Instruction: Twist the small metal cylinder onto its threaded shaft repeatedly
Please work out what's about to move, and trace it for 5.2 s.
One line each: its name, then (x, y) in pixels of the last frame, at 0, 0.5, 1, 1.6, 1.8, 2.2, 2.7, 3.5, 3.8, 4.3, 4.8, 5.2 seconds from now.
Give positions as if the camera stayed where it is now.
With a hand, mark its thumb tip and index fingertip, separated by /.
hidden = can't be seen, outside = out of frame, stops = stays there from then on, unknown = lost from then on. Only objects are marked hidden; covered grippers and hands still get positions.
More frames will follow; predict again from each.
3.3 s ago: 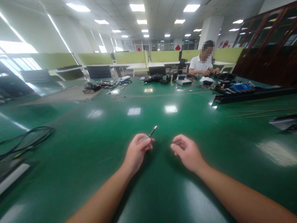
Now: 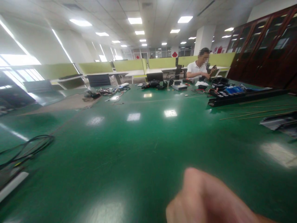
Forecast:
small metal cylinder with threaded shaft: hidden hidden (99, 167) (149, 158) (150, 158) (153, 157) (155, 157) stops

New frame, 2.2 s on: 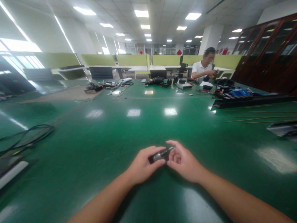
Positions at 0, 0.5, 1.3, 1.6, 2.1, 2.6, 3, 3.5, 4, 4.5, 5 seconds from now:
left hand: (165, 161)/(167, 151) (163, 160)/(162, 154) (165, 164)/(163, 157) (165, 164)/(163, 157) (165, 164)/(164, 159) (164, 163)/(163, 157) (164, 162)/(162, 156) (163, 162)/(162, 155) (163, 161)/(162, 154) (162, 159)/(160, 153) (162, 158)/(160, 152)
right hand: (169, 163)/(166, 144) (170, 164)/(167, 153) (167, 162)/(165, 160) (167, 162)/(165, 161) (167, 162)/(166, 161) (167, 160)/(166, 160) (167, 161)/(167, 160) (167, 160)/(167, 159) (168, 158)/(168, 157) (169, 157)/(169, 156) (170, 156)/(170, 155)

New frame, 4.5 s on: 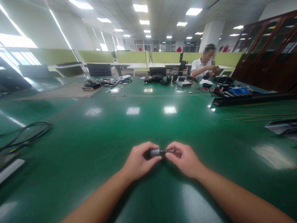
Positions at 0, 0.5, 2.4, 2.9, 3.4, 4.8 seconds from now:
right hand: (167, 155)/(167, 153) (168, 153)/(168, 152) (167, 147)/(168, 148) (167, 148)/(167, 149) (165, 153)/(165, 152) (165, 161)/(162, 159)

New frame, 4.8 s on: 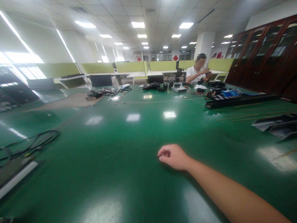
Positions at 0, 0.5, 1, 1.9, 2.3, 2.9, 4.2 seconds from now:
small metal cylinder with threaded shaft: hidden hidden (99, 164) (155, 154) (155, 156) (149, 149) (155, 152)
right hand: (161, 160)/(158, 158) (161, 160)/(158, 159) (159, 158)/(158, 160) (166, 159)/(159, 151) (166, 160)/(159, 152) (165, 160)/(159, 154) (166, 158)/(161, 149)

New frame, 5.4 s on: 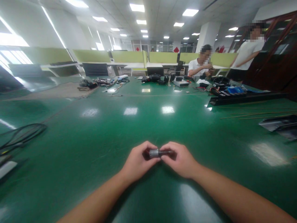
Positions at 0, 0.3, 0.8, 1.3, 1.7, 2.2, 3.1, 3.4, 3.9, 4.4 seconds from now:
left hand: (159, 158)/(157, 152) (160, 159)/(157, 153) (159, 160)/(158, 153) (160, 160)/(158, 153) (160, 159)/(158, 153) (159, 160)/(158, 153) (157, 156)/(155, 150) (157, 155)/(155, 149) (155, 154)/(154, 148) (154, 153)/(153, 147)
right hand: (164, 158)/(160, 154) (164, 159)/(161, 155) (164, 160)/(162, 156) (164, 159)/(162, 156) (163, 158)/(162, 156) (163, 158)/(163, 155) (164, 154)/(164, 153) (165, 153)/(165, 152) stops

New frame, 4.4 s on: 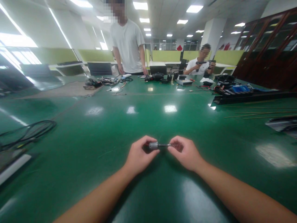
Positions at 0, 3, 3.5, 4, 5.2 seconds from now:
right hand: (169, 148)/(169, 147) (161, 163)/(161, 162) (162, 163)/(161, 164) (162, 162)/(161, 162) (171, 154)/(163, 146)

